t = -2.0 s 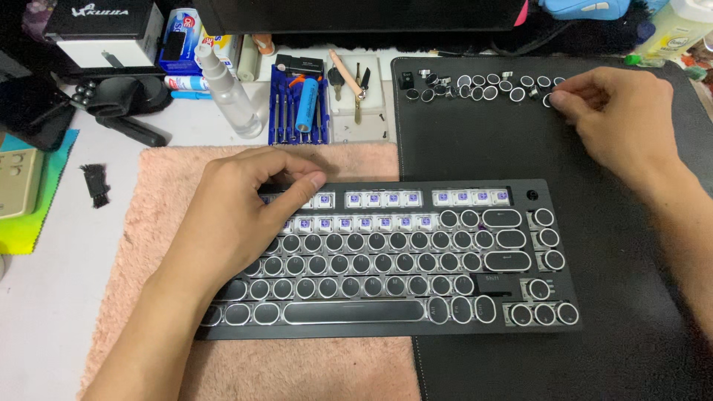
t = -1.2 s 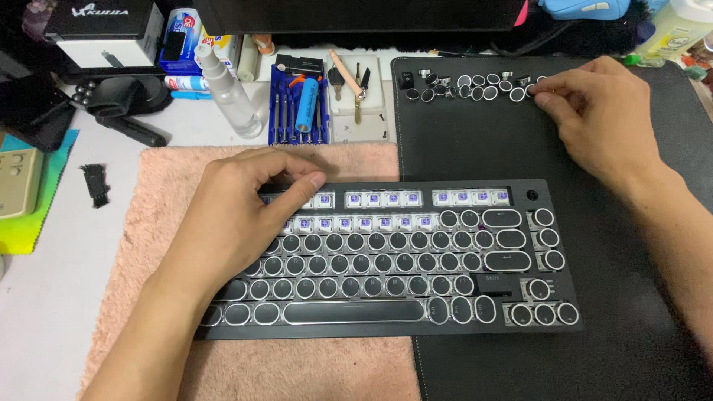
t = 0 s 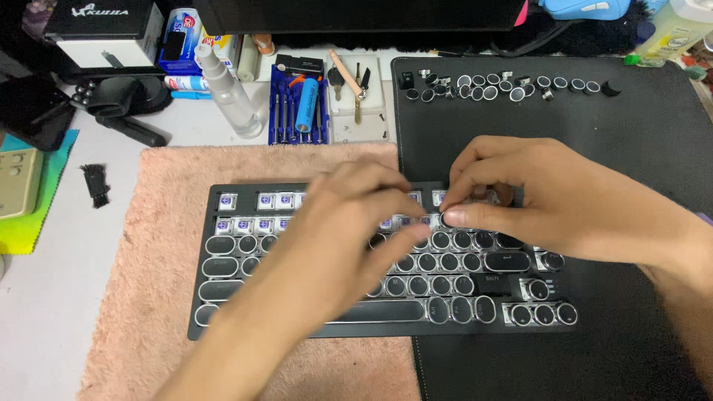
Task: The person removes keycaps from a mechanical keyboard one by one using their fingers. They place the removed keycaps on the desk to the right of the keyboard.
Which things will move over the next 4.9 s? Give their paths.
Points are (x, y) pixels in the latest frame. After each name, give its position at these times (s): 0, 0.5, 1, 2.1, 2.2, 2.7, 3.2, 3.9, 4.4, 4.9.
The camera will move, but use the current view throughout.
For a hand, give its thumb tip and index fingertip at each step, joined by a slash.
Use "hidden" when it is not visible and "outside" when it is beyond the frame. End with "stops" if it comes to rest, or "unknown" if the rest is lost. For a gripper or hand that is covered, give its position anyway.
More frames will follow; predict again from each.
round black keycap: (448, 217) (500, 134) (558, 101) (553, 90) stops
round black keycap: (470, 219) (470, 219) (470, 219) (488, 188) (489, 177) (563, 97) stops
left hand: (427, 240)/(424, 213) (448, 240)/(443, 213) (471, 239)/(462, 216) (491, 178)/(487, 189) (492, 168)/(493, 173) (465, 217)/(465, 214) (465, 216)/(463, 215) (468, 220)/(465, 215) (469, 220)/(467, 217) (463, 218)/(464, 217)
right hand: (448, 217)/(442, 225) (504, 149)/(494, 149) (567, 100)/(567, 101) (493, 185)/(485, 174) (498, 181)/(488, 163) (569, 97)/(571, 91) (547, 131)/(548, 122) (487, 212)/(501, 220) (491, 214)/(501, 221) (499, 212)/(506, 232)

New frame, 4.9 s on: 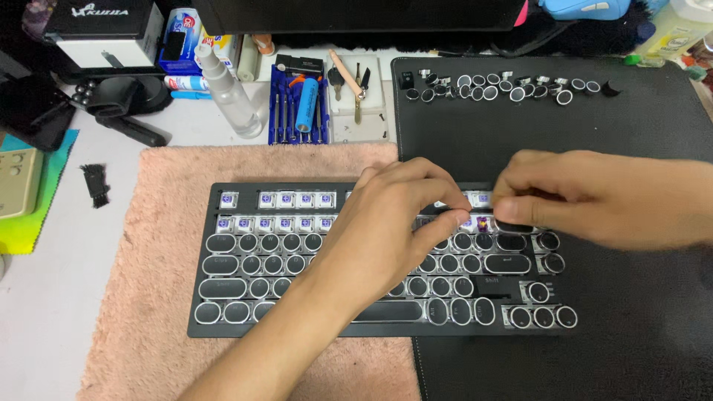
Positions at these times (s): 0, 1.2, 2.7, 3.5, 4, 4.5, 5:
oblong black backspace keycap: (514, 224) (584, 103) stops
round black keycap: (545, 219) (545, 219) (541, 218) (608, 103) stops
round black keycap: (548, 241) (548, 241) (548, 241) (548, 241) (548, 241) (549, 238) (632, 110)
right hand: (500, 213)/(507, 232) (592, 102)/(590, 95) (542, 214)/(553, 207) (602, 108)/(613, 93) (569, 193)/(566, 183) (540, 255)/(549, 246) (615, 111)/(625, 102)

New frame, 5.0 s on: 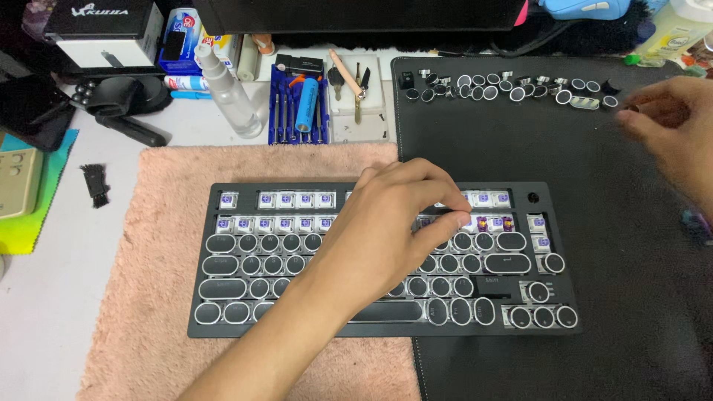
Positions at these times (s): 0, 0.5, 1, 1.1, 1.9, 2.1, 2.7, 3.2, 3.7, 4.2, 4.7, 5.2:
round black keycap: (554, 263) (554, 263) (554, 263) (554, 263) (555, 263) (555, 263) (553, 254) (622, 129) stops
left hand: (465, 218)/(464, 217) (466, 220)/(464, 218) (467, 219)/(465, 216) (467, 218)/(465, 217) (467, 218)/(463, 216) (467, 218)/(463, 216) (465, 219)/(461, 217) (463, 219)/(463, 217) (462, 207)/(466, 196) (254, 169)/(265, 168) (198, 189)/(217, 195) (202, 234)/(225, 246)
right hand: (615, 111)/(624, 102) (606, 118)/(625, 110) (572, 224)/(564, 201) (549, 255)/(546, 227) (550, 258)/(548, 254) (551, 260)/(547, 257) (548, 246)/(552, 247) (610, 131)/(624, 136) (609, 129)/(628, 129) (358, 216)/(359, 206) (207, 266)/(233, 243) (216, 231)/(231, 257)

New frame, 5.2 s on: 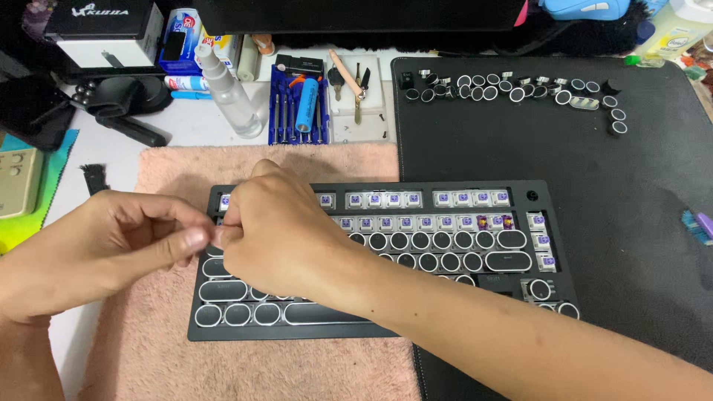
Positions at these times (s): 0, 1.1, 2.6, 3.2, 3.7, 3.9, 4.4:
oval black tab keycap: (216, 241) (414, 111) hidden (413, 107) stops
round black keycap: hidden (247, 243) (406, 122) (432, 109) stops
left hand: (202, 233)/(225, 245) (241, 251)/(254, 244) (264, 241)/(263, 214) (269, 243)/(282, 242) (271, 233)/(277, 247) (271, 230)/(277, 239) (262, 217)/(274, 231)
right hand: (217, 231)/(231, 257) (418, 110)/(418, 107) (398, 129)/(398, 119) (435, 109)/(437, 102) (382, 145)/(373, 138) (283, 245)/(273, 232) (264, 274)/(281, 231)

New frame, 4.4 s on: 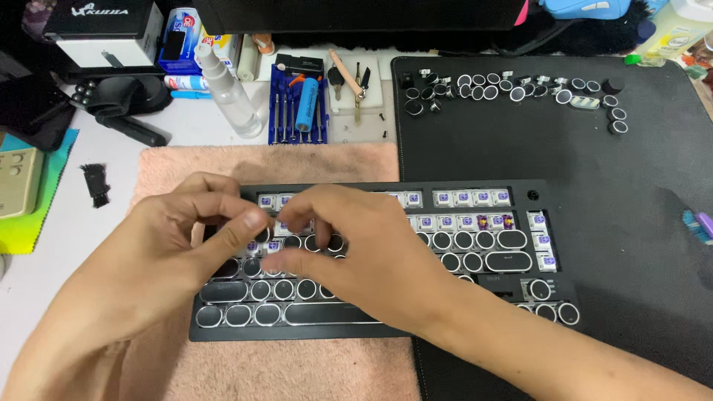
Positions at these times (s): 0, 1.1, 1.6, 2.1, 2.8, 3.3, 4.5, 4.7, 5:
round black keycap: (263, 234) (449, 108) stops
round black keycap: (292, 243) hidden (291, 247) (292, 236) (466, 113) (462, 110) stops
round black keycap: (313, 243) (313, 243) (313, 243) (313, 243) (312, 242) (313, 244) (478, 113) stops
left hand: (262, 218)/(275, 232) (299, 246)/(305, 240) (295, 228)/(295, 243) (292, 218)/(308, 235) (312, 258)/(316, 247) (314, 235)/(315, 233) (340, 245)/(338, 238) (333, 233)/(338, 236) (338, 234)/(336, 240)
right hand: (265, 275)/(282, 232) (449, 108)/(450, 102) (361, 191)/(358, 192) (281, 260)/(294, 238) (473, 111)/(474, 112) (468, 105)/(471, 113) (481, 113)/(485, 108) (483, 112)/(487, 105) (425, 164)/(420, 150)

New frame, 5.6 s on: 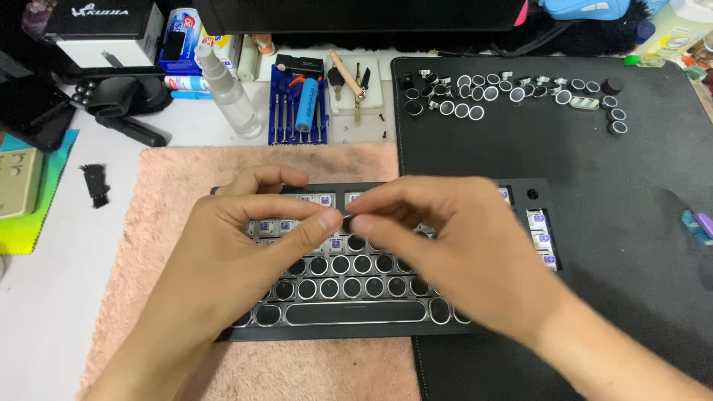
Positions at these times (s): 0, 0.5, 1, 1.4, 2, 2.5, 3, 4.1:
round black keycap: (348, 223) (493, 116) stops
round black keycap: (355, 243) (356, 243) (357, 244) (358, 242) (502, 126) (506, 113) stops
round black keycap: (378, 242) (378, 242) (378, 242) (378, 242) (378, 242) (378, 242) (380, 243) (490, 158)
left hand: (336, 222)/(339, 215) (367, 241)/(364, 245) (361, 230)/(353, 241) (360, 226)/(352, 236) (360, 229)/(359, 222) (373, 239)/(370, 238) (390, 225)/(381, 240) (447, 210)/(441, 187)
right hand: (357, 221)/(342, 212) (500, 116)/(502, 114) (503, 104)/(501, 99) (362, 229)/(358, 218) (502, 130)/(502, 129) (513, 112)/(513, 113) (488, 152)/(483, 145) (496, 167)/(490, 157)

